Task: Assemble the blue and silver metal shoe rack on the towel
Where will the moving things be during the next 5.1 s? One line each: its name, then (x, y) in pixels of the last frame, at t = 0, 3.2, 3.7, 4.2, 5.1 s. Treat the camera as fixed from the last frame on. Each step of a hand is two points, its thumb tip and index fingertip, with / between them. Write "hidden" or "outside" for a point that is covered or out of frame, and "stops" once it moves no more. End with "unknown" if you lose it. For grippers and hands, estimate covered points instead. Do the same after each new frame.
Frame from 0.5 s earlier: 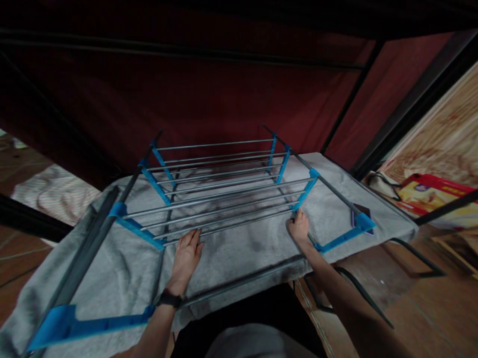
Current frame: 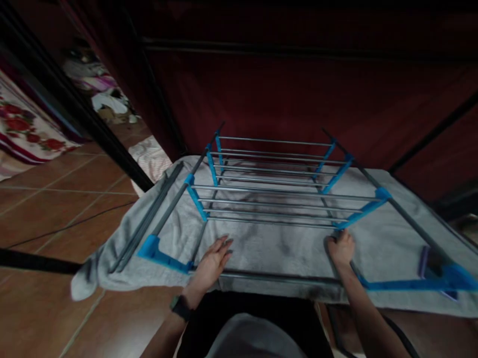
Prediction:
silver metal rod: hidden (199, 226) (299, 282) (297, 266) (278, 247)
left hand: (228, 255)/(233, 244) (173, 305)/(171, 312) (205, 300)/(211, 294) (229, 271)/(233, 267) (244, 252)/(243, 249)
right hand: (333, 239)/(343, 230) (332, 239)/(343, 230) (333, 237)/(340, 229) (329, 251)/(328, 245) (321, 252)/(321, 248)

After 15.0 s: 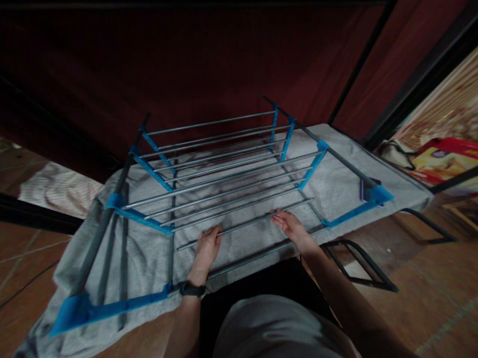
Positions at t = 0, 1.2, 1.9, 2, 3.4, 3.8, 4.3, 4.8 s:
left hand: (221, 237)/(223, 233) (203, 238)/(205, 232) (200, 244)/(205, 235) (200, 245)/(206, 235) (216, 241)/(215, 237) (208, 240)/(209, 236) stops

